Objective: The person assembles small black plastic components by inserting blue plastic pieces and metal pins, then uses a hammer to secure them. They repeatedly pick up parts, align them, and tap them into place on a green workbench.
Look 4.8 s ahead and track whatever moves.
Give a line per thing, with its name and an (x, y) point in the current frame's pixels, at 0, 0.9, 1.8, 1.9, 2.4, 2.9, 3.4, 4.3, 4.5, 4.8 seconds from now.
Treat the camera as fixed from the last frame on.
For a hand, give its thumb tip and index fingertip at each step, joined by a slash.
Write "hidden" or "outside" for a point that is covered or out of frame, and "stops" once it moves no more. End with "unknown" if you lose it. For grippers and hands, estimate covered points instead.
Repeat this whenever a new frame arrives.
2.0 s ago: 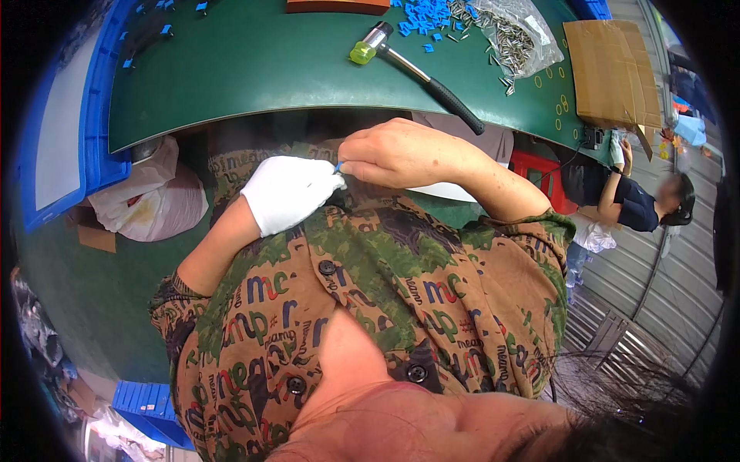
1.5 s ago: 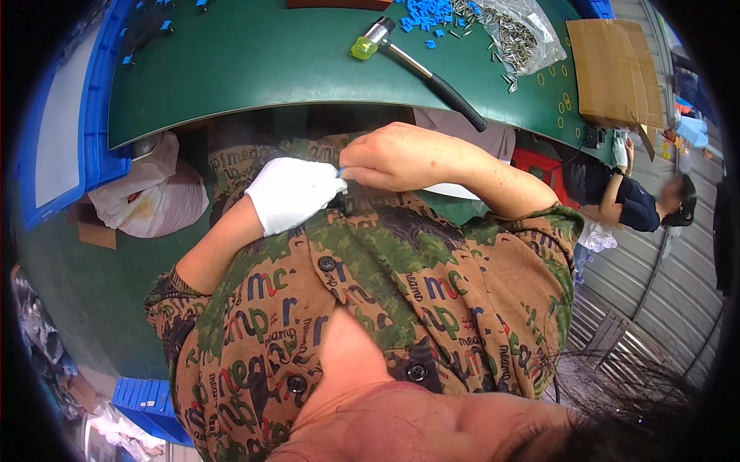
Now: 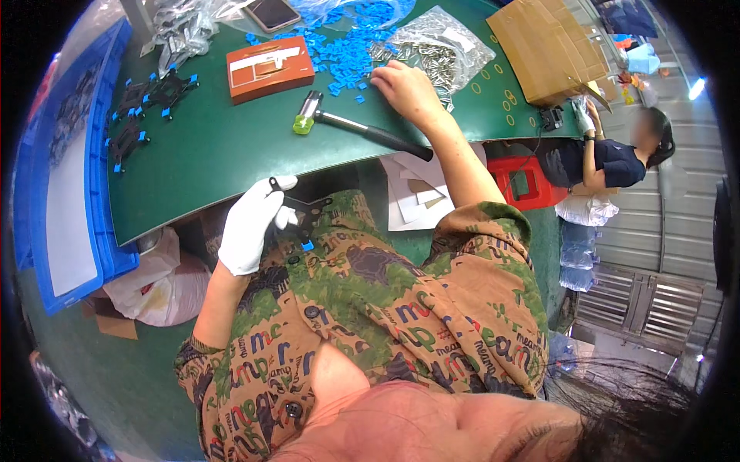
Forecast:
black X-shaped plastic bracket: (301, 216) (295, 226) (305, 248) (305, 247) (292, 252) (293, 252) (296, 253) (302, 249) stops
small blue plastic clip: (308, 246) (287, 251) hidden hidden hidden hidden hidden hidden hidden hidden
small blue plastic clip: (360, 98) (360, 98) (360, 98) (360, 98) (363, 101) (367, 104) (343, 138) (294, 219) (295, 219) (296, 226)
small metal pin: (369, 75) (288, 194) (292, 225) (291, 223) (286, 217) (288, 217) (289, 218) hidden hidden hidden
left hand: (276, 196)/(290, 182) (288, 209)/(291, 204) (294, 232)/(301, 239) (294, 232)/(300, 240) (291, 227)/(297, 238) (293, 228)/(297, 237) (292, 230)/(296, 239) (297, 231)/(299, 241) (298, 232)/(300, 243) (301, 239)/(301, 247)
right hand: (372, 81)/(372, 76) (296, 199)/(281, 184) (299, 218)/(288, 214) (300, 218)/(289, 214) (365, 98)/(364, 92) (365, 95)/(384, 99) (353, 117)/(356, 116) (302, 221)/(305, 219) (301, 223)/(308, 220) (301, 233)/(311, 229)

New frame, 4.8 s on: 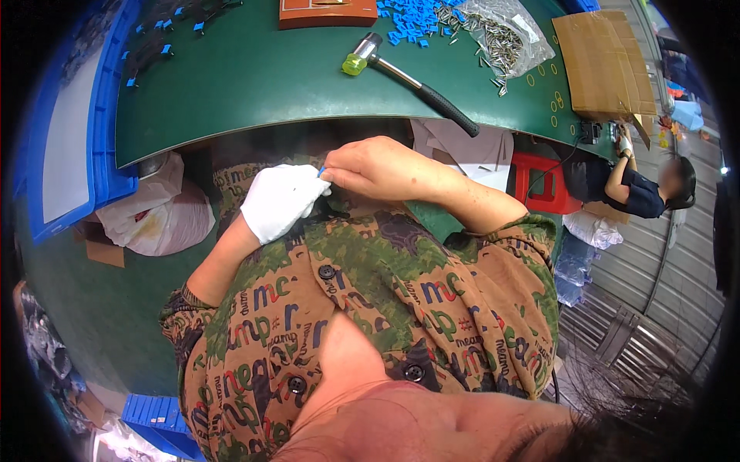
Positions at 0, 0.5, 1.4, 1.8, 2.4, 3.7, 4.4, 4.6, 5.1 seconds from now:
black X-shaped plastic bracket: (324, 202) (302, 199) (317, 159) (335, 148) (322, 162) (310, 192) (312, 198) stops
small blue plastic clip: hidden (294, 219) (327, 197) (332, 186) hidden (295, 222) hidden hidden hidden
small blue plastic clip: (321, 171) (335, 162) (359, 146) (362, 144) hidden (338, 196) (335, 206) stops
small metal pin: hidden hidden (449, 47) (355, 117) (321, 136) (311, 172) hidden hidden hidden
left hand: (323, 186)/(320, 194) (295, 170)/(298, 191) (300, 147)/(319, 129) (321, 151)/(330, 131) (323, 148)/(322, 137) (303, 170)/(301, 179) (306, 181)/(301, 189) (308, 186)/(305, 186) (314, 185)/(307, 188)
right hand: (327, 180)/(337, 178) (324, 173)/(342, 183) (457, 51)/(460, 48) (371, 126)/(370, 117) (328, 144)/(336, 139) (325, 155)/(319, 143) (423, 50)/(426, 42) (422, 51)/(431, 44) (426, 52)/(442, 52)

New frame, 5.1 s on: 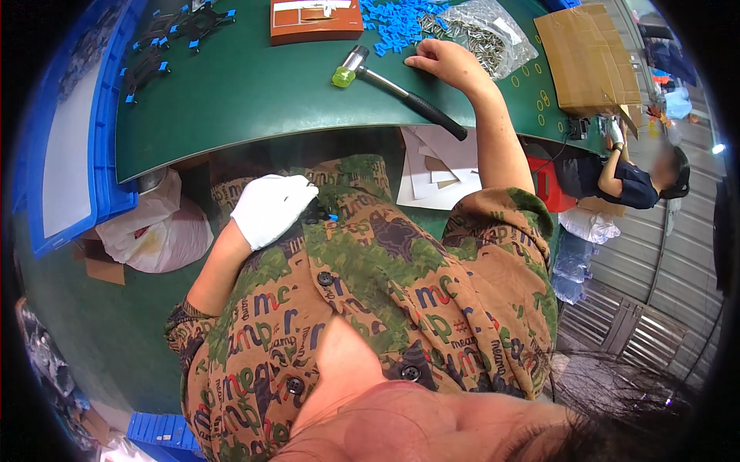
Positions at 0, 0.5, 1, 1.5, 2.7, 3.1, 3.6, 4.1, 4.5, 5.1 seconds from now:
black X-shaped plastic bracket: (312, 211) (311, 210) (311, 210) (314, 212) (321, 213) (321, 214) (322, 213) (323, 214) (320, 217) (248, 55)
small blue plastic clip: (411, 65) (409, 75) (409, 75) hidden (319, 183) (318, 184) (320, 183) (319, 184) (316, 190) hidden
left hand: (309, 196)/(302, 199) (308, 195)/(294, 201) (308, 193)/(299, 199) (312, 195)/(302, 200) (317, 201)/(303, 203) (319, 201)/(303, 204) (321, 199)/(306, 204) (321, 200)/(307, 203) (318, 205)/(307, 207) (241, 59)/(250, 38)
right hand: (411, 61)/(427, 59) (414, 62)/(417, 58) (408, 78)/(415, 70) (408, 79)/(431, 84) (327, 190)/(335, 187) (327, 191)/(336, 187) (327, 189)/(337, 187) (328, 190)/(338, 188) (323, 199)/(338, 192) (400, 99)/(410, 88)

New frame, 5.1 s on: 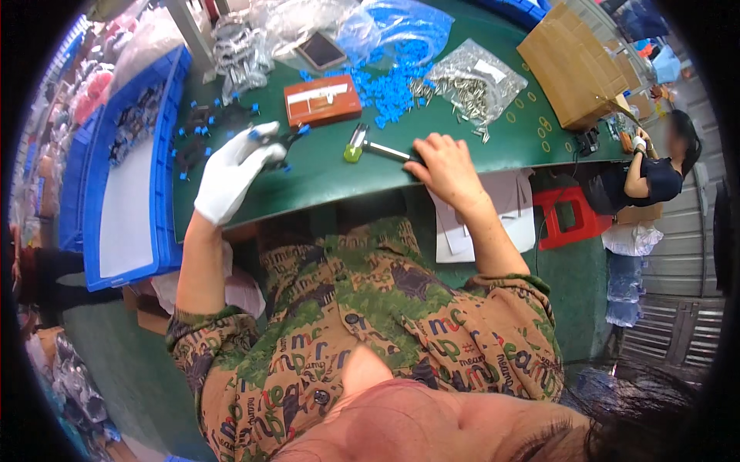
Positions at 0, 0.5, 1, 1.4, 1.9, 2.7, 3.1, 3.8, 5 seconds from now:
black X-shaped plastic bracket: (275, 146) (313, 87) (311, 92) (314, 89) (301, 94) (286, 92) (291, 90) (315, 86) (268, 132)
mallet with black grip and yellow tip: (412, 159) (402, 133) (370, 101) (375, 101) (396, 102) (395, 109) (393, 115) (382, 107) (408, 113)
left hand: (270, 150)/(274, 131) (304, 86)/(302, 92) (303, 94)/(296, 98) (307, 93)/(305, 98) (303, 92)/(302, 69) (273, 55)/(297, 61) (286, 89)/(295, 73) (298, 81)/(303, 74) (252, 106)/(257, 103)
right hand: (407, 165)/(414, 152) (401, 150)/(402, 142) (367, 110)/(366, 92) (373, 104)/(373, 82) (386, 107)/(389, 84) (383, 116)/(385, 118) (383, 122)/(385, 121) (377, 109)/(374, 91) (411, 118)/(396, 108)

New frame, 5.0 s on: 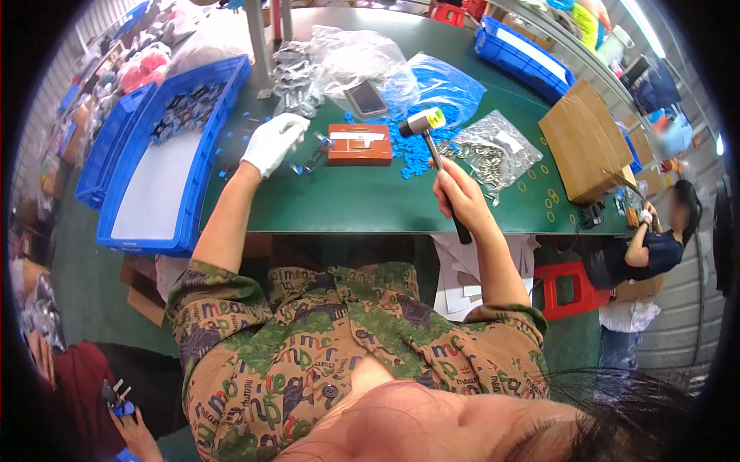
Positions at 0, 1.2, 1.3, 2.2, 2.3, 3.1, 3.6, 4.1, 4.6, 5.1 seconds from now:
black X-shaped plastic bracket: (311, 157) (343, 237) (343, 241) (228, 198) stops
mallet with black grip and yellow tip: (439, 167) (407, 176) (409, 175) (426, 201) (429, 207) (431, 202) stops
bundle of black parts in clear bags: (295, 102) (295, 102) (295, 102) (295, 102) (295, 102) (286, 116) (302, 94) (333, 155) (331, 196) (308, 203)
left hand: (302, 129)/(306, 129) (343, 246)/(345, 209) (345, 249)/(345, 208) (225, 186)/(223, 168) (235, 158)/(233, 144) (283, 113)/(280, 109) (288, 93)/(286, 79) (318, 166)/(310, 164) (312, 205)/(293, 183) (290, 202)/(305, 186)
right hand: (440, 173)/(429, 162) (408, 178)/(395, 175) (408, 176)/(394, 173) (421, 207)/(415, 186) (429, 215)/(423, 196) (394, 223)/(394, 215) (393, 219)/(394, 211) (399, 202)/(379, 206) (352, 225)/(337, 217) (347, 237)/(344, 216)

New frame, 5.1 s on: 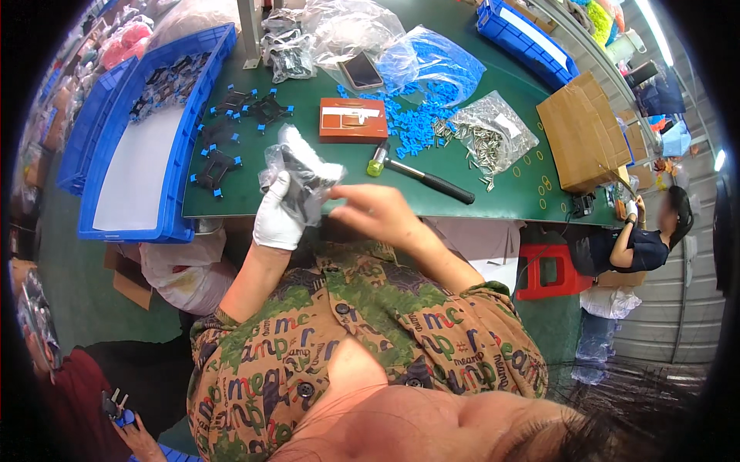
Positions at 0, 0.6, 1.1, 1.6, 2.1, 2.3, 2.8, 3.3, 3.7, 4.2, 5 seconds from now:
bundle of black parts in clear bags: (301, 176) (277, 193) (285, 199) (288, 194) (303, 207) (302, 206) (306, 181) (311, 184) (276, 176) (361, 240) (293, 169)
yellow rubber band: hidden (288, 202) (295, 203) (295, 200) (318, 222) (321, 219) (330, 199) (334, 207) (355, 195) (380, 182) (531, 164)
left hand: (282, 174)/(298, 157) (282, 196)/(303, 192) (307, 212)/(318, 195) (300, 192)/(303, 202) (320, 222)/(330, 205) (299, 215)/(320, 200) (283, 182)/(313, 177) (279, 181)/(305, 161) (294, 183)/(302, 188) (357, 239)/(356, 184) (287, 167)/(278, 122)
right hand: (339, 210)/(337, 189) (309, 209)/(302, 198) (308, 214)/(303, 205) (311, 209)/(301, 198) (325, 229)/(328, 226) (328, 224)/(326, 229) (338, 190)/(333, 195) (348, 215)/(344, 221) (332, 229)/(335, 230) (397, 172)/(387, 175) (532, 167)/(530, 164)

